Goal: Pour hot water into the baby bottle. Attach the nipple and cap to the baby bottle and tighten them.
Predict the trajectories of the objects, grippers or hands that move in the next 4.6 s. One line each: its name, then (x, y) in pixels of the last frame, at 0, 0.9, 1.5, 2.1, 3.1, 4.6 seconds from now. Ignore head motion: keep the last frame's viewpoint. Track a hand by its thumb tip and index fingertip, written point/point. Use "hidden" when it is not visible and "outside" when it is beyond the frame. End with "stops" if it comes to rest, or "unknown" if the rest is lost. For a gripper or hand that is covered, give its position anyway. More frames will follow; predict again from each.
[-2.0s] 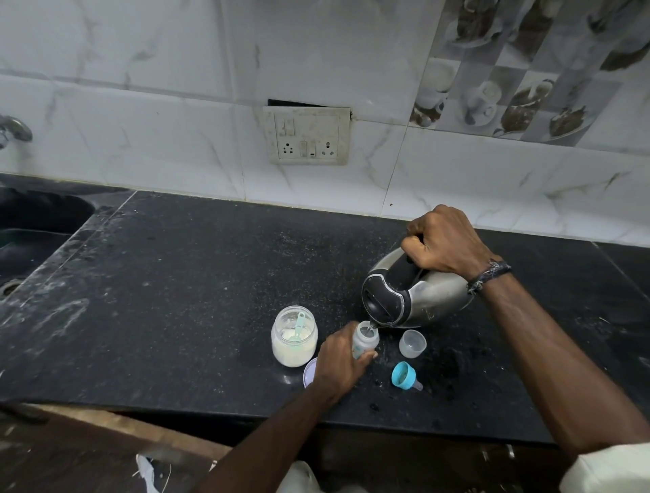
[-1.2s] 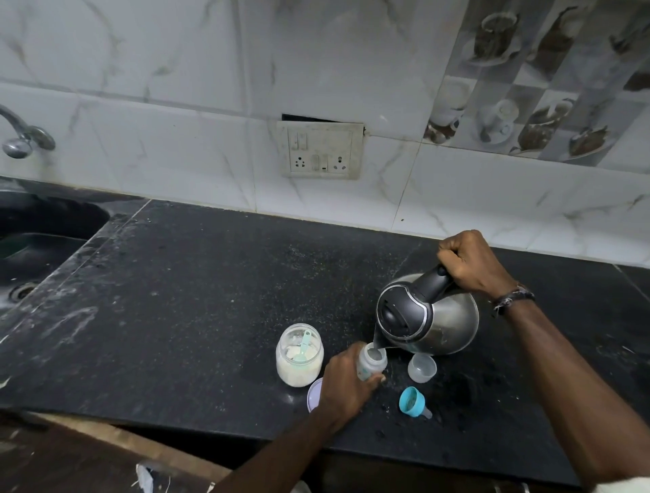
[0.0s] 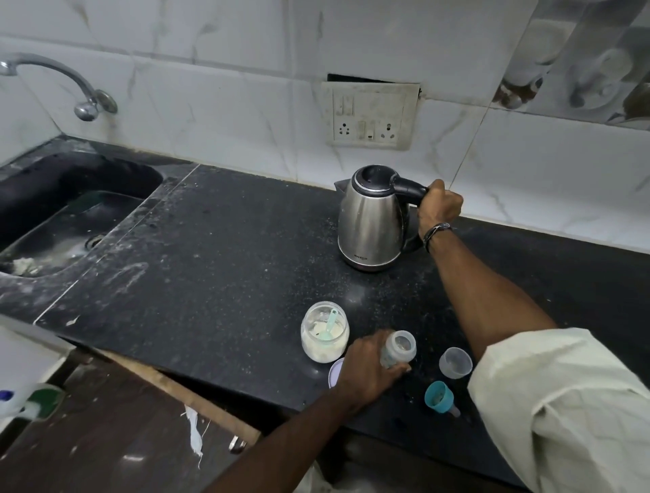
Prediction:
nipple with turquoise ring: (441, 398) (441, 398) (441, 398) (439, 399) (402, 341) (401, 341)
right hand: (433, 186)/(426, 200) (433, 199)/(422, 209) (447, 328)/(446, 329) (429, 409)/(446, 383) (408, 354)/(397, 321) (398, 360)/(404, 329)

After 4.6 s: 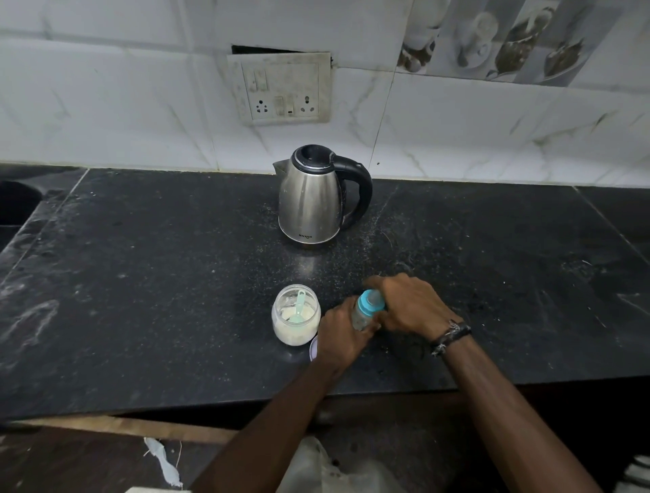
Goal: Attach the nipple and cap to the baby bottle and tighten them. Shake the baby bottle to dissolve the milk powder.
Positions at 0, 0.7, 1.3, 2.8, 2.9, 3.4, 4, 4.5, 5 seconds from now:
clear baby bottle: (362, 317) (361, 318) (360, 319) (363, 319) (363, 320) (362, 320) (369, 323) (364, 319) (372, 295)
nipple with turquoise ring: (371, 302) (372, 301) (372, 302) (370, 305) (368, 308) (368, 308) (372, 308) (368, 306) (398, 266)
clear plastic bottle cap: hidden hidden hidden (387, 291) (378, 293) (371, 300) (375, 297) (372, 295) (408, 255)
left hand: (379, 320)/(361, 300) (376, 321)/(360, 302) (374, 317)/(362, 304) (380, 324)/(361, 302) (380, 324)/(361, 303) (378, 319)/(362, 309) (364, 336)/(356, 287) (247, 279)/(244, 269) (224, 318)/(228, 338)
right hand: (373, 319)/(370, 291) (363, 311)/(387, 299) (363, 310)/(383, 301) (382, 308)/(385, 277) (378, 310)/(373, 283) (370, 315)/(367, 290) (363, 325)/(381, 268) (355, 327)/(368, 300) (387, 278)/(383, 276)

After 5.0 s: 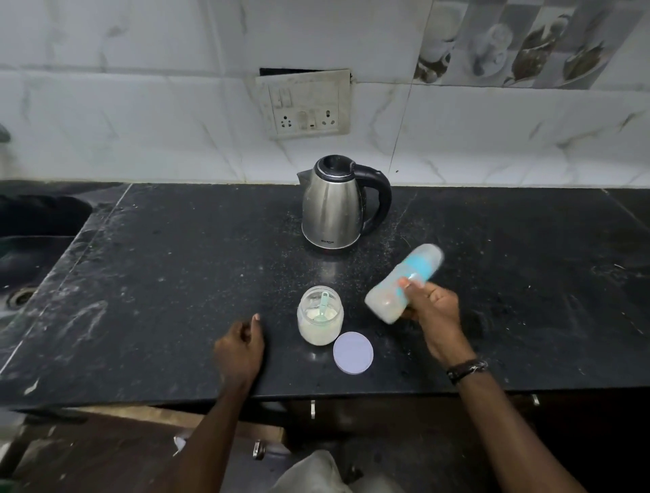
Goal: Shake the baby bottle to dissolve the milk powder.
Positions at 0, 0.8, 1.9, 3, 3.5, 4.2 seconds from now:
clear baby bottle: (393, 295) (386, 304) (398, 287) (402, 296) (395, 295) (412, 282)
nipple with turquoise ring: (417, 267) (406, 272) (425, 262) (428, 273) (424, 274) (446, 271)
clear plastic bottle cap: (428, 256) (413, 258) (437, 251) (440, 263) (436, 267) (458, 268)
left hand: (252, 318)/(257, 336) (253, 316)/(252, 345) (258, 329)/(253, 341) (263, 322)/(253, 348) stops
right hand: (407, 279)/(403, 277) (395, 283)/(392, 283) (414, 276)/(405, 273) (413, 286)/(405, 285) (416, 278)/(403, 281) (426, 269)/(416, 278)

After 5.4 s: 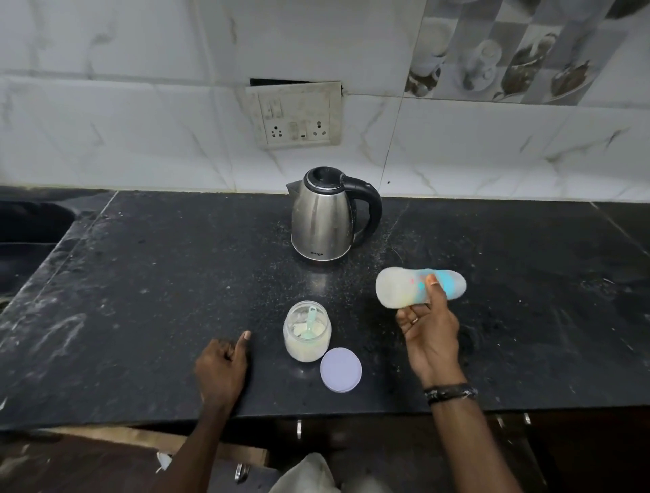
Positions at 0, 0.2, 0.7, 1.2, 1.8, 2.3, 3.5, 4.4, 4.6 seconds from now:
clear baby bottle: (405, 288) (388, 305) (388, 317) (384, 310) (410, 282) (402, 287) (395, 299) (389, 298) (411, 282)
nipple with turquoise ring: (442, 285) (420, 279) (413, 282) (409, 278) (447, 269) (436, 271) (422, 265) (417, 268) (446, 269)
clear plastic bottle cap: (454, 285) (432, 270) (425, 269) (421, 266) (461, 264) (448, 266) (434, 253) (429, 258) (458, 266)
right hand: (415, 280)/(404, 284) (402, 286)/(391, 288) (402, 297)/(391, 295) (394, 287)/(390, 289) (424, 273)/(410, 275) (414, 276)/(401, 280) (404, 275)/(398, 279) (410, 273)/(392, 282) (425, 270)/(409, 277)

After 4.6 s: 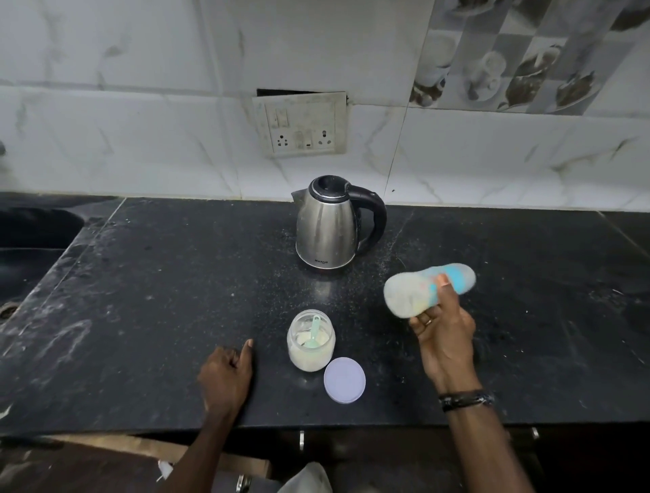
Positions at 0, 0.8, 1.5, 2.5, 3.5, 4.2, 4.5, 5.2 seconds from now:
clear baby bottle: (415, 293) (417, 293) (417, 314) (418, 310) (397, 330) (397, 318) (396, 330) (412, 309)
nipple with turquoise ring: (451, 280) (453, 279) (449, 288) (449, 283) (421, 293) (424, 286) (421, 294) (444, 283)
clear plastic bottle cap: (463, 276) (465, 276) (463, 280) (463, 273) (431, 279) (436, 273) (430, 280) (457, 275)
right hand: (430, 281)/(414, 287) (435, 283)/(416, 289) (430, 302)/(416, 302) (437, 293)/(419, 293) (417, 305)/(400, 305) (423, 298)/(406, 295) (417, 307)/(401, 307) (434, 291)/(416, 297)

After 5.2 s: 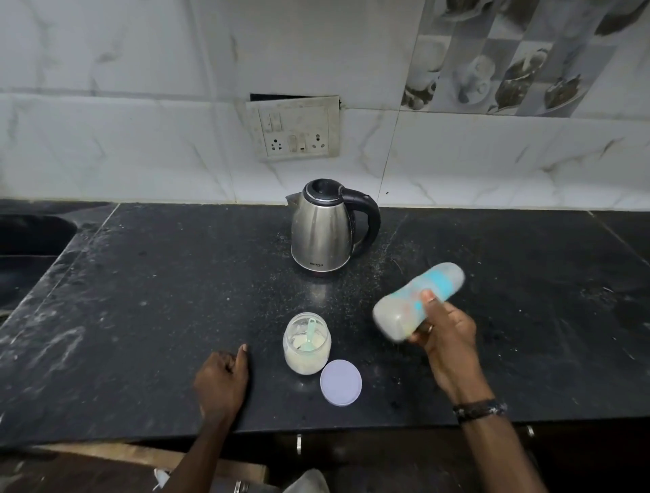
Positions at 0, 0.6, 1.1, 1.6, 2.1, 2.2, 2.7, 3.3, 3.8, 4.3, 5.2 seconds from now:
clear baby bottle: (406, 310) (385, 327) (384, 330) (381, 327) (387, 326) (406, 309) (392, 323) (418, 298) (420, 303) (404, 320) (386, 325)
nipple with turquoise ring: (437, 284) (405, 289) (406, 293) (405, 291) (409, 291) (436, 282) (414, 288) (453, 278) (453, 279) (431, 287) (407, 291)
clear plastic bottle cap: (449, 275) (413, 273) (414, 278) (415, 277) (418, 277) (449, 273) (424, 274) (465, 271) (467, 271) (442, 274) (418, 276)
right hand: (427, 293)/(410, 298) (401, 301)/(387, 301) (403, 311)/(388, 306) (395, 309)/(392, 301) (407, 306)/(391, 303) (423, 296)/(404, 295) (404, 302)/(391, 303) (435, 287)/(419, 287) (439, 289)/(420, 290) (425, 301)/(404, 301) (400, 314)/(391, 303)

